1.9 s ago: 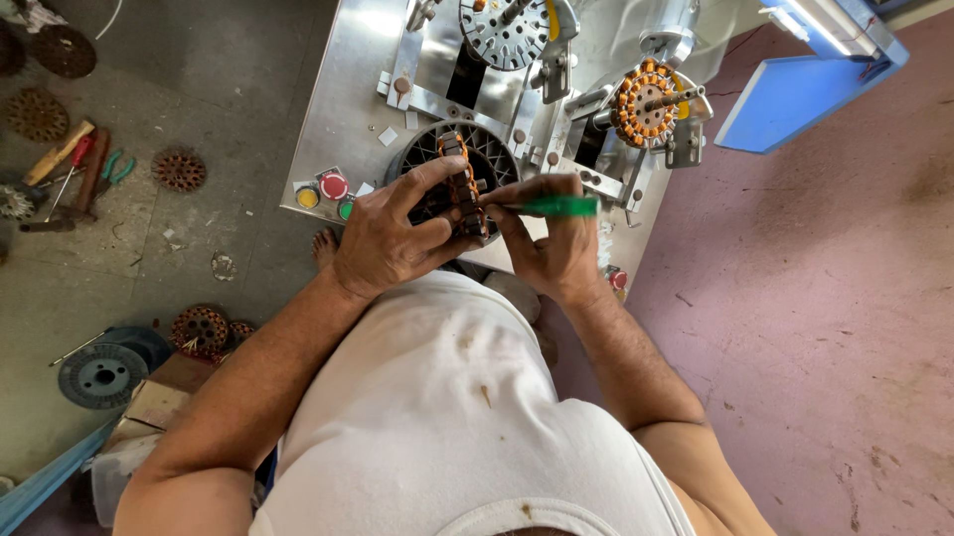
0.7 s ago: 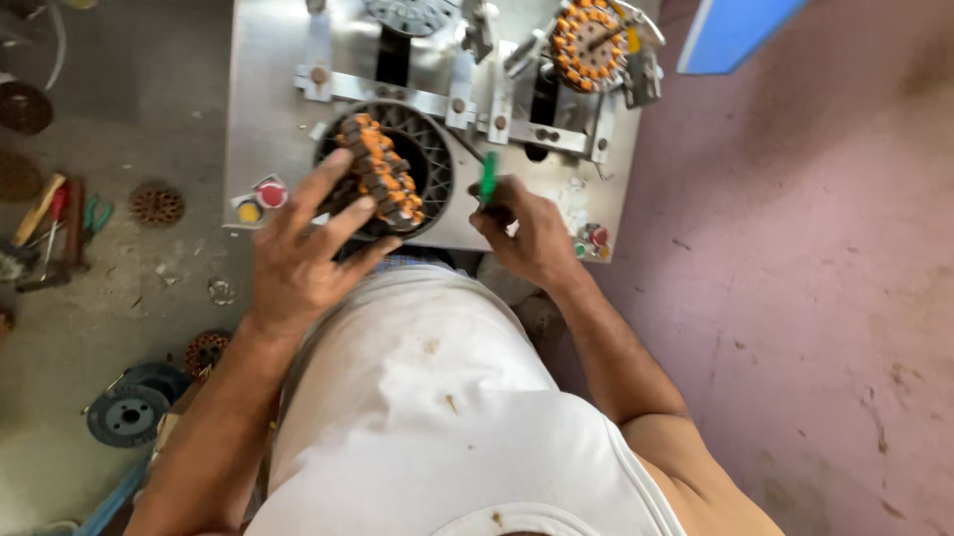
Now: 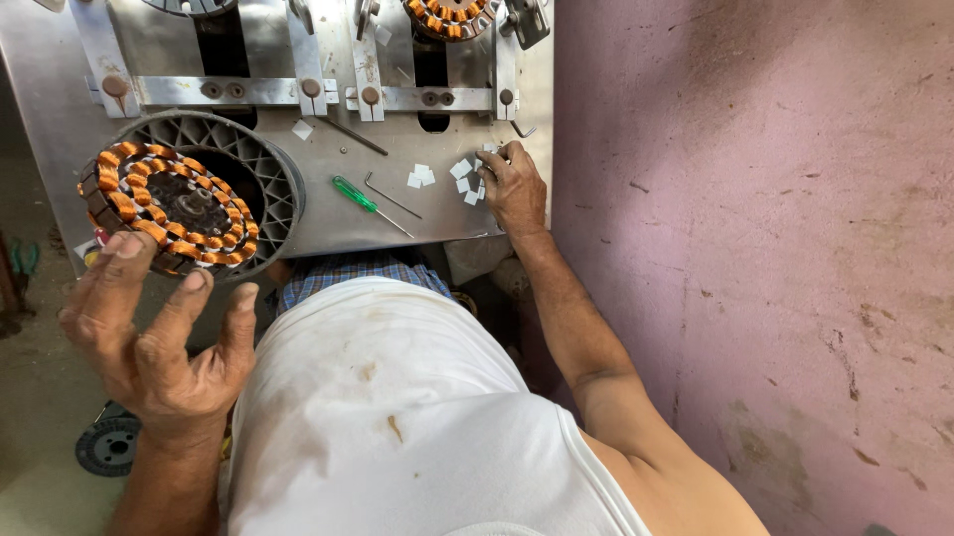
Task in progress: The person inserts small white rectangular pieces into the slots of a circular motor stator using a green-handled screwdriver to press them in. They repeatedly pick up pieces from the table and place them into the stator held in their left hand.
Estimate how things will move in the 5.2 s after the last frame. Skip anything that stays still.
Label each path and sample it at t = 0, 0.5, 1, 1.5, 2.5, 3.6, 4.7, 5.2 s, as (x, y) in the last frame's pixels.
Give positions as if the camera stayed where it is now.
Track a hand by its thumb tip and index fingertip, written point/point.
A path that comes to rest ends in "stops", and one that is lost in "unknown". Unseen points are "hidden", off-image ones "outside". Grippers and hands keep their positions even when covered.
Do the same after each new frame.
copper-wound motor stator: (171, 208) (144, 196) (144, 196) (144, 196) (165, 205) (185, 211) (151, 222) (163, 197)
small white rectangular piece: (483, 159) (433, 182) (385, 235) (291, 257) (201, 238) (203, 247) hidden hidden
left hand: (251, 287)/(202, 280) (363, 266)/(348, 241) (379, 244)/(365, 229) (275, 288)/(241, 273) (179, 270)/(75, 196) (175, 265)/(102, 203) (161, 281)/(61, 193) (164, 271)/(136, 257)
right hand: (479, 171)/(481, 157) (440, 188)/(441, 176) (393, 235)/(390, 220) (322, 255)/(314, 245) (225, 245)/(215, 239) (215, 252)/(214, 243) (200, 264)/(186, 246) (195, 256)/(189, 242)

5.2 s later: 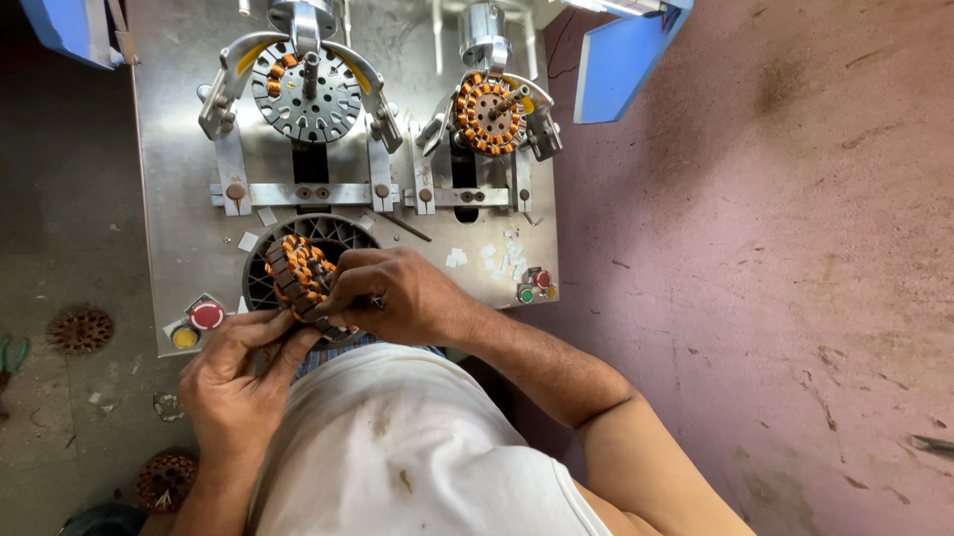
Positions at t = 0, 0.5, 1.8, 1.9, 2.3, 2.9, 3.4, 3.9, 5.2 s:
copper-wound motor stator: (303, 280) (307, 288) (264, 323) (258, 333) (233, 352) (231, 348) (231, 360) (226, 373) (220, 361)
green-handled screwdriver: (414, 289) (414, 289) (414, 289) (414, 289) (414, 289) (414, 289) (390, 304) (399, 301) (336, 375)
small white rectangular piece: hidden (321, 319) (277, 347) (277, 357) hidden hidden hidden hidden hidden
left hand: (306, 336)/(288, 325) (287, 355)/(271, 342) (262, 365)/(246, 350) (262, 370)/(245, 357) (245, 390)/(230, 375) (222, 384)/(215, 379) (293, 416)/(188, 295) (273, 426)/(194, 335) (258, 403)/(213, 334)
right hand: (337, 322)/(334, 312) (339, 329)/(326, 312) (291, 351)/(281, 333) (285, 359)/(278, 344) (265, 375)/(259, 362) (284, 352)/(286, 332) (399, 318)/(401, 299) (397, 316)/(395, 296) (308, 366)/(340, 341)

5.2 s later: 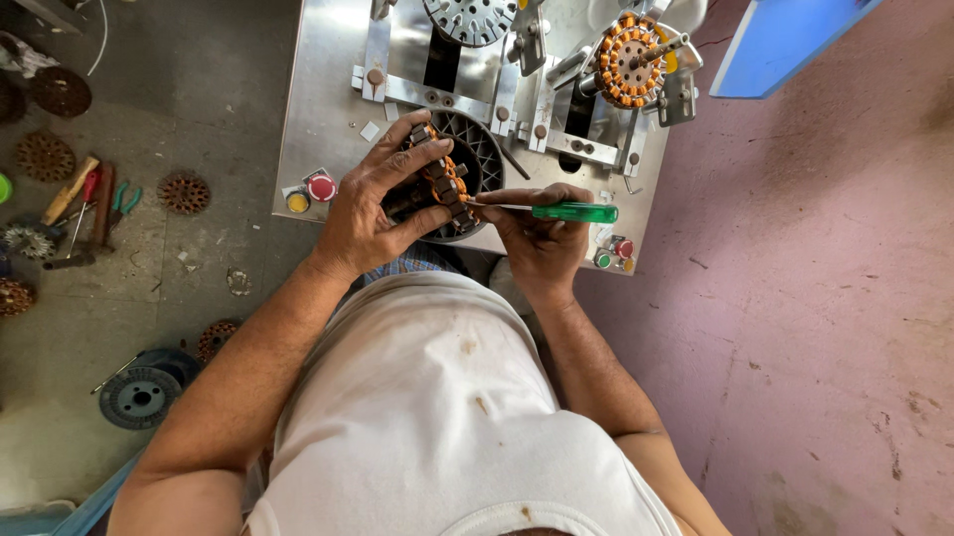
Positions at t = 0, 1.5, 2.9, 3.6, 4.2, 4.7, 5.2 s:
copper-wound motor stator: (443, 176) (430, 176) (421, 177) (420, 169) (400, 164) stops
green-handled screwdriver: (549, 210) (516, 184) (489, 217) (479, 217) stops
small white rectangular piece: hidden hidden hidden hidden (593, 217) (475, 250) (433, 249)
left hand: (456, 224)/(448, 148) (462, 231)/(421, 218) (442, 231)/(412, 198) (449, 221)/(424, 195) (510, 241)/(501, 229) (474, 263)/(472, 245) (428, 264)/(419, 254)
right hand: (498, 210)/(537, 194) (466, 190)/(493, 167) (496, 241)/(499, 221) (584, 239)/(596, 234) (589, 217)/(594, 213) (479, 251)/(486, 234) (444, 258)/(448, 247)

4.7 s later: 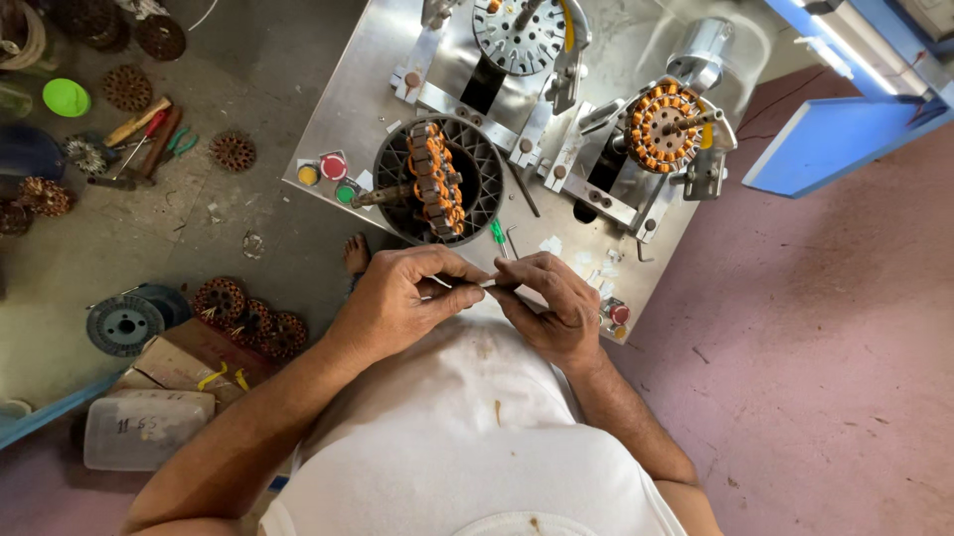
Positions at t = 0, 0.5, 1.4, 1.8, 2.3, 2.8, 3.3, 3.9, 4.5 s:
copper-wound motor stator: (434, 180) (434, 180) (449, 182) (451, 192) (450, 190) (442, 185) (435, 185) stops
small white rectangular piece: (486, 283) (446, 270) (461, 211) (455, 215) (457, 217) (450, 210) (441, 208) hidden hidden
left hand: (482, 295)/(484, 277) (437, 284)/(431, 272) (442, 226)/(440, 160) (432, 222)/(437, 167) (430, 222)/(432, 166) (428, 233)/(420, 155) (411, 220)/(400, 155) (405, 223)/(394, 204) (406, 223)/(401, 205)
right hand: (490, 284)/(501, 270) (455, 281)/(461, 272) (467, 222)/(472, 216) (465, 222)/(466, 215) (465, 221)/(468, 217) (456, 216)/(457, 200) (451, 213)/(450, 196) (436, 214)/(432, 201) (436, 215)/(451, 193)

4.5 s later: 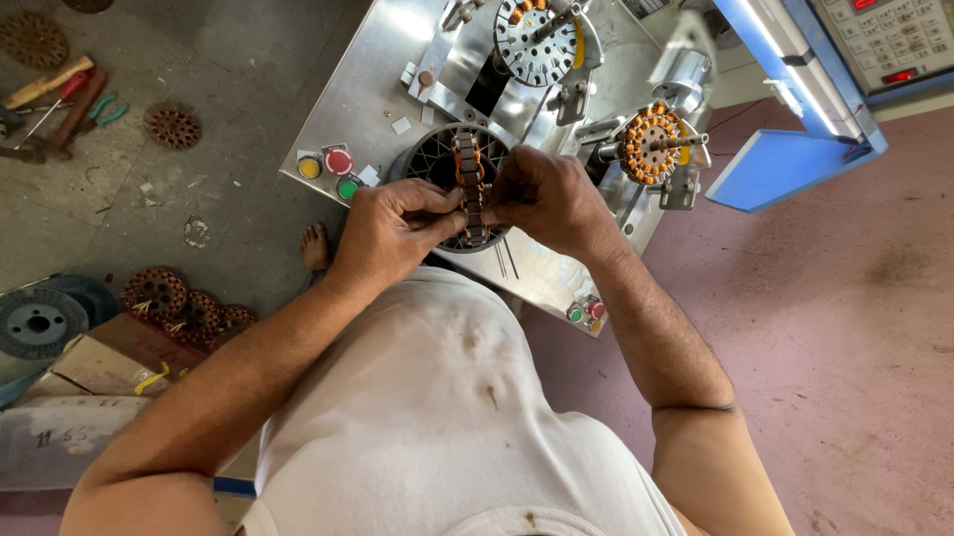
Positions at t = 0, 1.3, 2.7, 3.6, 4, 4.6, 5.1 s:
green-handled screwdriver: (498, 256) (496, 241) (546, 256) (551, 246) (541, 263) (550, 234) (539, 239)
left hand: (463, 218)/(459, 201) (488, 256)/(487, 120) (487, 215)/(499, 146) (479, 211)/(489, 149) (478, 216)/(488, 153) (495, 231)/(476, 179) (492, 234)/(456, 212)
right hand: (486, 213)/(502, 193) (497, 256)/(506, 230) (513, 233)/(557, 237) (520, 227)/(557, 230) (503, 228)/(541, 238) (516, 208)/(555, 209) (505, 201)/(539, 201)

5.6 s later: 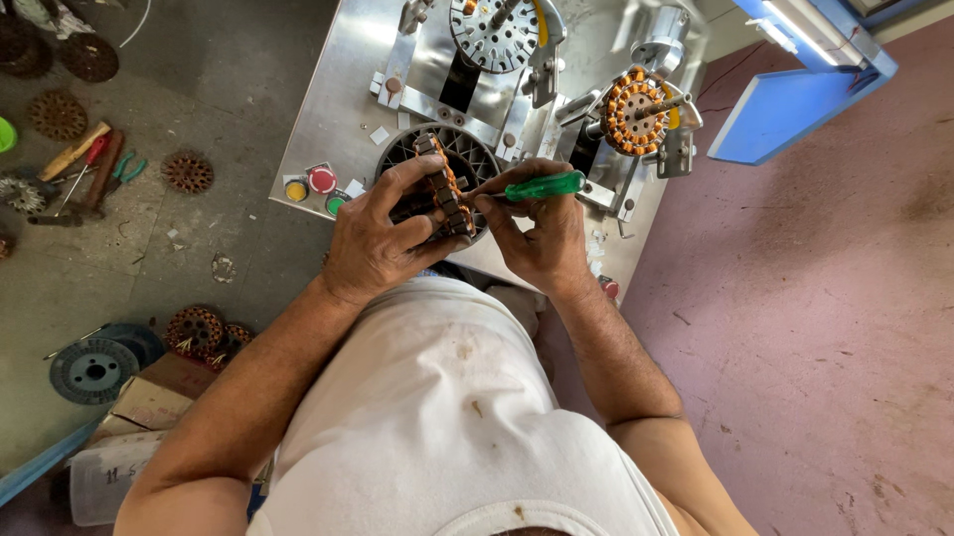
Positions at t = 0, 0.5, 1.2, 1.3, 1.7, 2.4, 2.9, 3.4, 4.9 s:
copper-wound motor stator: (446, 186) (444, 187) (424, 188) (423, 186) (436, 185) (445, 170) (445, 170) (445, 170) (447, 178)
green-handled screwdriver: (531, 189) (527, 224) (494, 229) (491, 229) (482, 230) (482, 230) (482, 230) (482, 230) hidden
small white rectangular piece: hidden hidden hidden hidden hidden (609, 235) (625, 201) (610, 203) (473, 200)
left hand: (469, 243)/(428, 229) (470, 246)/(422, 236) (456, 251)/(434, 218) (457, 253)/(444, 221) (500, 256)/(495, 239) (600, 243)/(604, 221) (631, 199)/(626, 187) (609, 219)/(608, 204) (449, 219)/(445, 146)
right hand: (483, 200)/(510, 173) (479, 216)/(508, 203) (511, 253)/(516, 231) (515, 256)/(522, 237) (602, 251)/(605, 240) (609, 241)/(614, 233) (618, 215)/(625, 203) (608, 217)/(617, 209) (478, 210)/(488, 201)

